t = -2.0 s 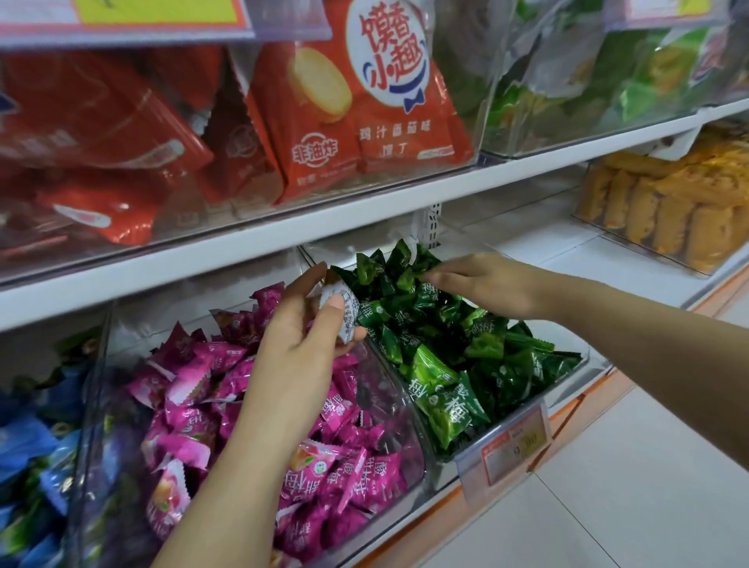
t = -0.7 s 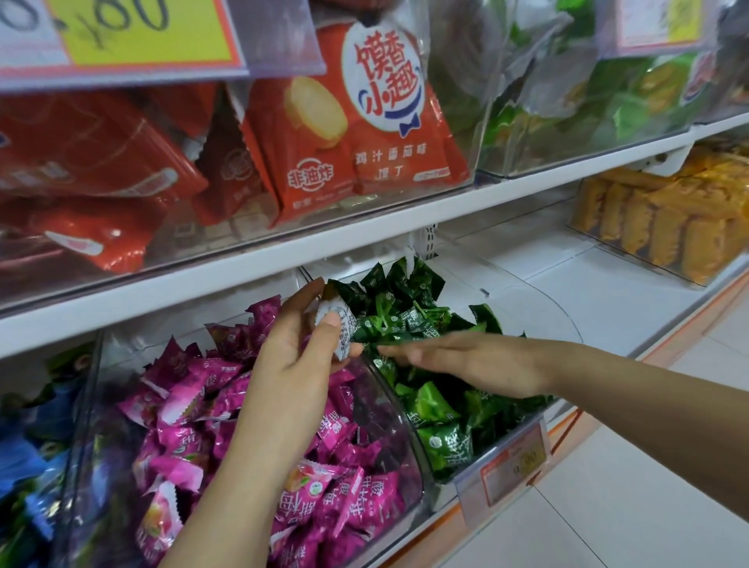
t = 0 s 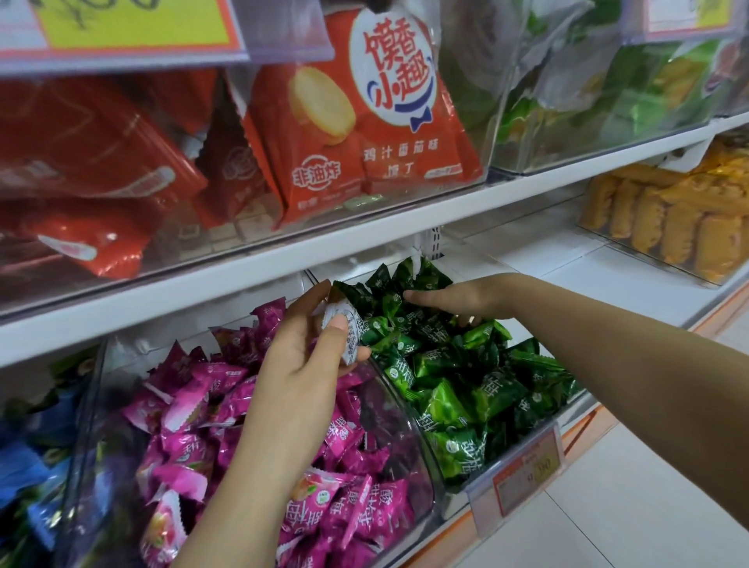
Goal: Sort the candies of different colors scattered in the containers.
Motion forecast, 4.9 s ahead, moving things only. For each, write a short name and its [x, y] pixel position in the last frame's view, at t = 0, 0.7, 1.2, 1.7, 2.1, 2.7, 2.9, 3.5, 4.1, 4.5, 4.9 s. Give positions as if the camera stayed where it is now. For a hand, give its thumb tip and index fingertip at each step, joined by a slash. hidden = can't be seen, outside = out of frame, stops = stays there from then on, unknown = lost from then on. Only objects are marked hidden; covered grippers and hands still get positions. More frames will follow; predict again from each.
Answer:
white wrapped candy: [342, 328] [343, 325] [342, 327] [342, 390] hidden hidden hidden hidden hidden hidden hidden
white and green wrapped candy: hidden hidden [455, 292] [407, 398] outside hidden hidden hidden hidden hidden hidden
left hand: [347, 312]/[353, 294] [349, 310]/[358, 295] [348, 309]/[354, 294] [326, 350]/[361, 308] outside unknown
right hand: [398, 293]/[420, 299] [407, 335]/[433, 330] [463, 290]/[457, 290] [422, 401]/[443, 374] outside outside outside outside [186, 546]/[174, 508] [515, 341]/[507, 323] [540, 291]/[524, 282]

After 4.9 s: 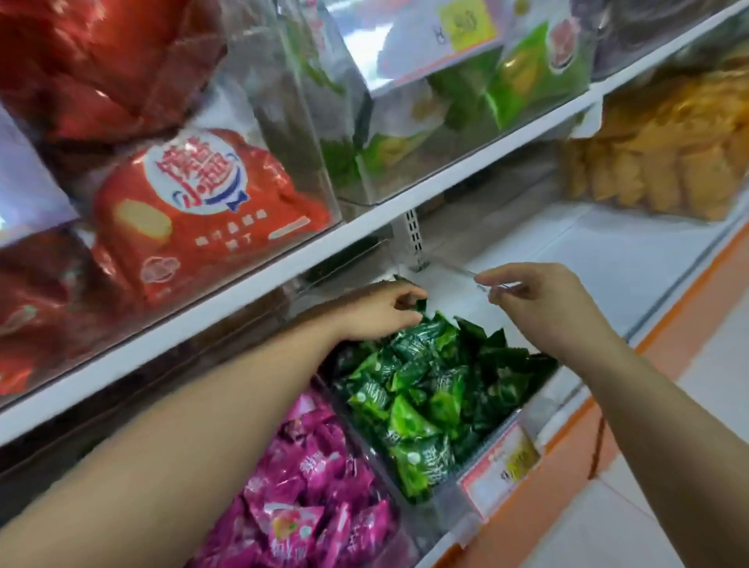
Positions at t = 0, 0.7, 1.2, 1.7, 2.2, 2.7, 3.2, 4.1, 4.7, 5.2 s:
left hand: [419, 317]/[422, 298] [468, 348]/[448, 339] [434, 373]/[442, 356] [432, 302]/[442, 303] [467, 308]/[441, 324] [451, 355]/[455, 332] [420, 373]/[434, 353] [437, 294]/[417, 297] [441, 315]/[424, 313] [434, 340]/[435, 339]

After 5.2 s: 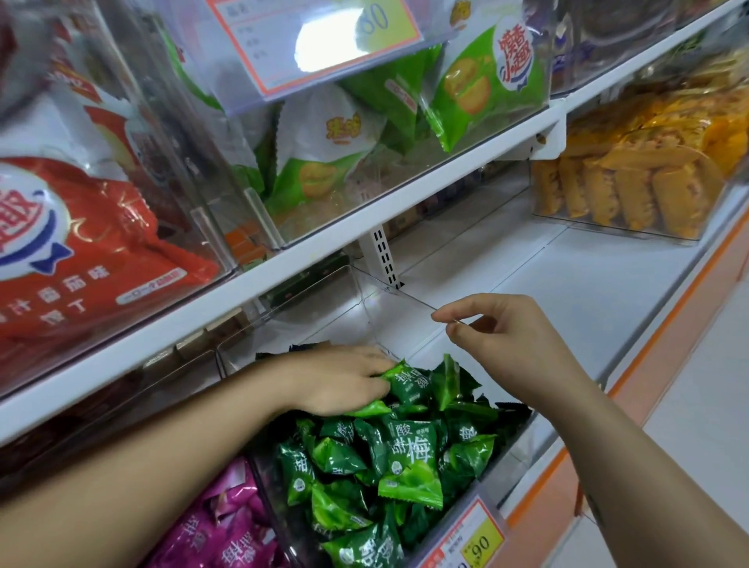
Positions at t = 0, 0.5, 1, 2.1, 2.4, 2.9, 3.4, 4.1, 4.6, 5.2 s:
left hand: [391, 383]/[396, 378] [377, 415]/[377, 419] [322, 414]/[327, 419] [276, 404]/[272, 342] [226, 425]/[252, 412] [225, 435]/[258, 406] [226, 434]/[255, 406] [238, 428]/[257, 402] [224, 436]/[257, 406] [223, 439]/[254, 408]
right hand: [447, 317]/[429, 314] [448, 318]/[431, 313] [436, 316]/[418, 307] [345, 369]/[322, 334] [299, 464]/[286, 417] [355, 369]/[338, 333] [332, 410]/[298, 381] [339, 363]/[343, 324] [269, 430]/[261, 396] [312, 428]/[311, 405]

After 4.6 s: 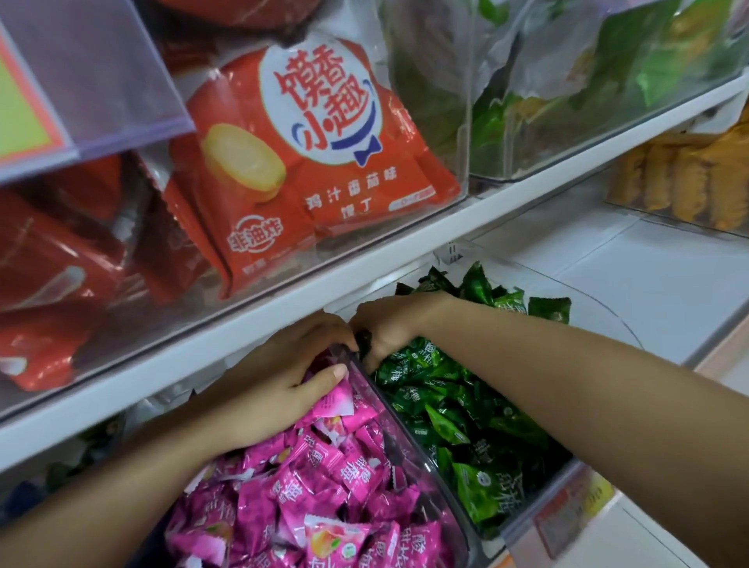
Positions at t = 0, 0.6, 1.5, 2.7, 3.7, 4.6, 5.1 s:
left hand: [349, 367]/[369, 346] [347, 370]/[365, 347] [347, 369]/[364, 344] [352, 371]/[364, 347] [351, 372]/[365, 349] [352, 371]/[363, 348] [440, 355]/[490, 328]
right hand: [355, 373]/[340, 341] [403, 376]/[396, 355] [458, 456]/[420, 437] [479, 396]/[467, 398] [441, 421]/[413, 432] [443, 328]/[394, 314] [599, 359]/[575, 345]

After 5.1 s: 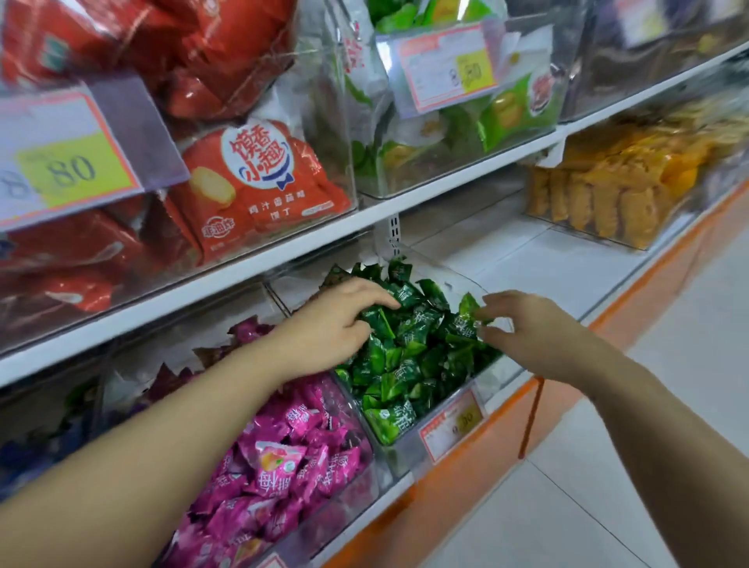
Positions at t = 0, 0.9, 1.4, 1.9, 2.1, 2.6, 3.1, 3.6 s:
left hand: [365, 323]/[403, 303] [371, 302]/[373, 288] [410, 326]/[407, 308] [408, 406]/[420, 341] [371, 376]/[399, 323] [274, 364]/[295, 330] [189, 514]/[224, 473] [192, 431]/[207, 367]
right hand: [478, 323]/[466, 316] [486, 327]/[473, 305] [495, 320]/[476, 303] [430, 360]/[417, 348] [413, 377]/[394, 372] [394, 359]/[373, 340] [251, 476]/[235, 407] [241, 427]/[230, 399]

